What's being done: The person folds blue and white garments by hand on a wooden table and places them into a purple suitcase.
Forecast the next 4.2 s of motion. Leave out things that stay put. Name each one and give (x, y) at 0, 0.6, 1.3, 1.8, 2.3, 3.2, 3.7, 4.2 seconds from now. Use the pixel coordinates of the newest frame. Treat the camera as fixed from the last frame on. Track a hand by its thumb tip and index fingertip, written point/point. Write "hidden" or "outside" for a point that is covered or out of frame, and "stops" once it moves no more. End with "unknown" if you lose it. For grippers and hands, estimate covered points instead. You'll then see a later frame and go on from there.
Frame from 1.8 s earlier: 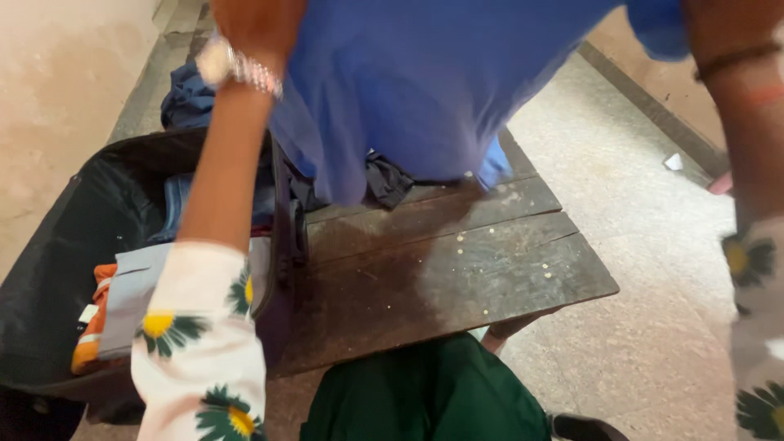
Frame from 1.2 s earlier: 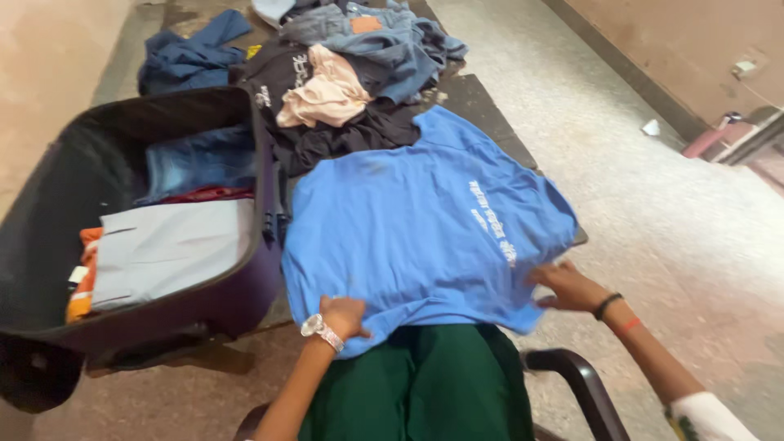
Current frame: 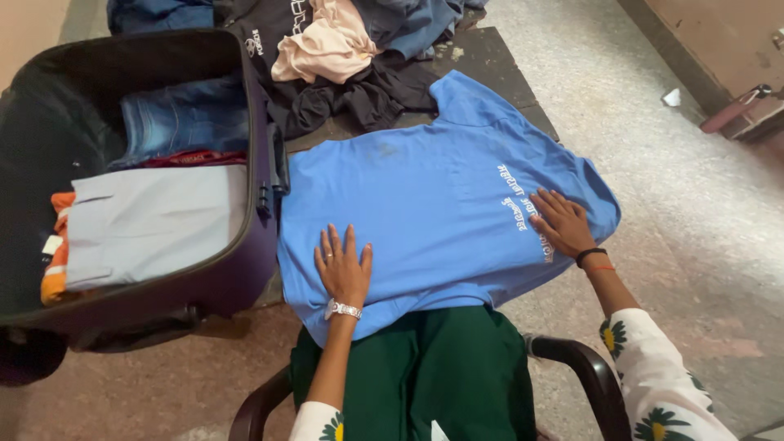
blue polo shirt: (435, 208) (433, 205) (433, 205) (434, 209) (434, 215) (431, 230) (436, 233) (439, 240)
left hand: (365, 244)/(347, 223) (327, 174)/(311, 159) (325, 149)/(317, 151) (332, 152)/(314, 136) (329, 152)/(313, 139) (325, 231)/(334, 217) (325, 264)/(309, 248) (343, 222)/(321, 216)
right hand: (533, 218)/(532, 196) (493, 143)/(494, 131) (463, 110)/(478, 97) (486, 93)/(486, 64) (486, 109)/(481, 100) (563, 196)/(557, 178) (584, 205)/(573, 207) (504, 171)/(499, 150)

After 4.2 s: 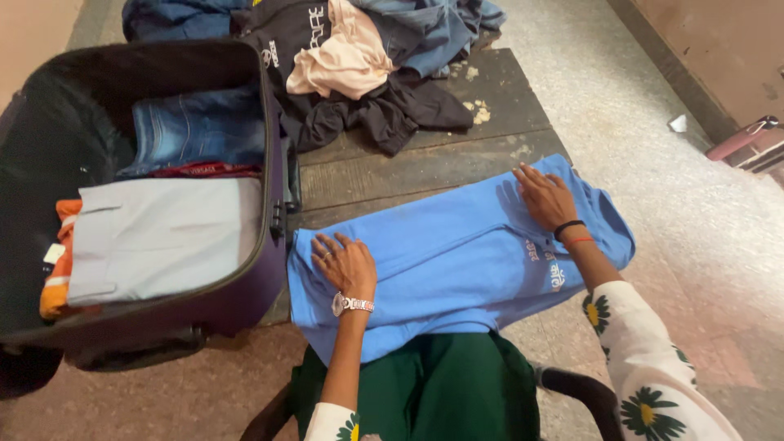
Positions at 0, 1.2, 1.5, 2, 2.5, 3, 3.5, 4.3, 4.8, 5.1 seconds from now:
blue polo shirt: (456, 260) (459, 228) (451, 229) (447, 222) (451, 214) (438, 219) (437, 215) (436, 220) (450, 228) (460, 227)
left hand: (358, 238)/(336, 231) (361, 180)/(332, 162) (359, 172)/(329, 156) (350, 174)/(314, 161) (386, 268)/(383, 260) (370, 303)/(369, 297) (362, 291)/(372, 290) (332, 299)/(336, 301) (319, 306)/(324, 310) (314, 306)/(319, 306)
right hand: (523, 191)/(518, 169) (523, 152)/(537, 135) (519, 146)/(534, 130) (523, 144)/(538, 127) (493, 228)/(505, 202) (469, 271)/(469, 273) (502, 277)/(490, 282) (545, 286)/(524, 276) (596, 288)/(590, 268) (624, 283)/(618, 265)

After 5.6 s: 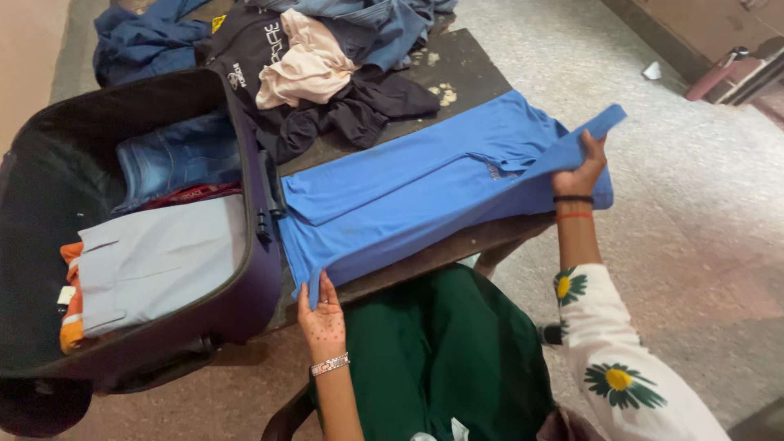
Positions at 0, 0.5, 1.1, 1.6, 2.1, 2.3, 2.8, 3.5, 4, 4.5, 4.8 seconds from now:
blue polo shirt: (441, 186) (433, 180) (428, 185) (429, 186) (427, 185) (424, 189) stops
left hand: (302, 284)/(311, 278) (293, 266)/(300, 258) (297, 257)/(290, 244) (327, 240)/(306, 217) (330, 247)/(309, 225) (328, 251)/(307, 228) (326, 249)/(310, 228) (328, 231)/(307, 213) (306, 189)/(295, 174) (296, 193)/(283, 169) (302, 197)/(282, 182)
right hand: (585, 136)/(596, 122) (513, 104)/(518, 93) (469, 129)/(468, 119) (460, 141)/(465, 123) (460, 140)/(465, 121) (453, 143)/(457, 124) (328, 291)/(329, 249) (318, 317)/(324, 259) (316, 321)/(318, 262) (318, 316)/(323, 258) (318, 316)/(324, 259)

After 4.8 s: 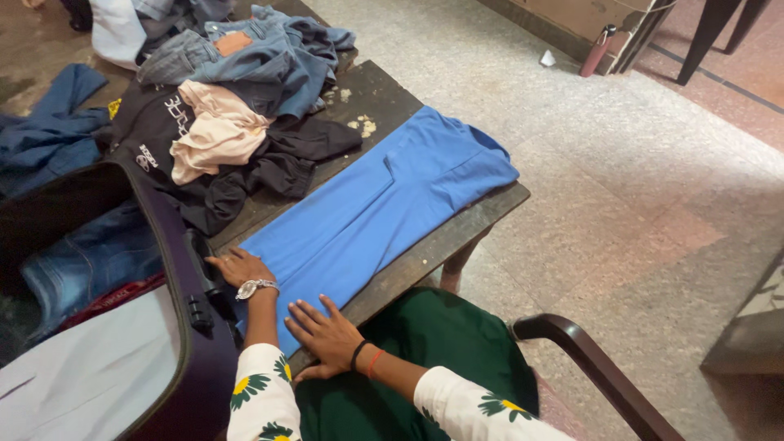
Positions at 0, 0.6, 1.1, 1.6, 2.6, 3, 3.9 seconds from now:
blue polo shirt: (370, 214) (375, 218) (374, 221) (370, 229) (349, 247) (375, 230) (393, 219)
left hand: (254, 257)/(229, 246) (261, 261)/(244, 253) (264, 275)/(251, 251) (249, 258)/(224, 243) (185, 206)/(172, 212) (257, 169)/(249, 173) (364, 172)/(359, 169)
right hand: (297, 380)/(289, 318) (299, 382)/(286, 324) (303, 379)/(286, 338) (310, 368)/(291, 341) (261, 342)/(247, 338) (335, 287)/(328, 293) (406, 245)/(406, 236)

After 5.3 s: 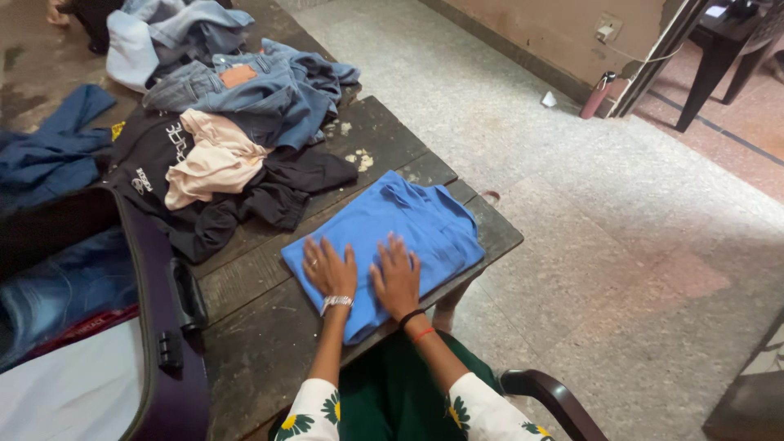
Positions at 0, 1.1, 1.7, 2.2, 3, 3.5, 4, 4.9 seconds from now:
blue polo shirt: (382, 245) (335, 295) (339, 291) (335, 292) (328, 293) (345, 280) (364, 271) (367, 261)
left hand: (348, 244)/(321, 233) (268, 328)/(231, 332) (251, 327)/(246, 336) (245, 327)/(242, 335) (231, 340)/(232, 345) (248, 275)/(245, 282) (336, 205)/(329, 213) (431, 296)/(404, 273)
right hand: (375, 266)/(385, 239) outside/(309, 375) (335, 389)/(305, 372) (328, 402)/(303, 374) (326, 395)/(313, 371) (360, 335)/(358, 338) (419, 262)/(402, 260) (434, 277)/(452, 268)

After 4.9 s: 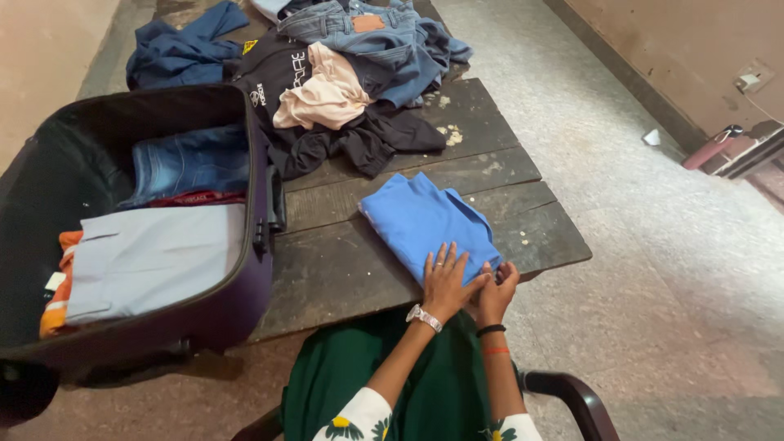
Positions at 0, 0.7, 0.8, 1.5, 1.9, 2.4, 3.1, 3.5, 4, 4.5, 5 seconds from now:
blue polo shirt: (431, 229) (431, 238) (438, 245) (480, 259) (417, 250) (416, 248) (405, 234) (411, 245) (337, 189) (80, 136) (82, 179)
left hand: (485, 277)/(465, 250) (458, 291)/(462, 266) (461, 297)/(470, 276) (428, 259)/(437, 247) (345, 262)/(339, 254) (398, 248)/(376, 228) (364, 241)/(335, 234) (377, 254)/(359, 252) (289, 212)/(259, 195) (76, 179)/(26, 189) (100, 197)/(24, 203)
right hand: (488, 265)/(507, 262) (479, 300)/(468, 296) (480, 297)/(468, 293) (505, 262)/(499, 254) (471, 244)/(478, 234) (447, 250)/(448, 230) (438, 232)/(470, 210) (447, 234)/(469, 228) (377, 167)/(373, 142) (127, 103)/(121, 79) (112, 132)/(94, 115)

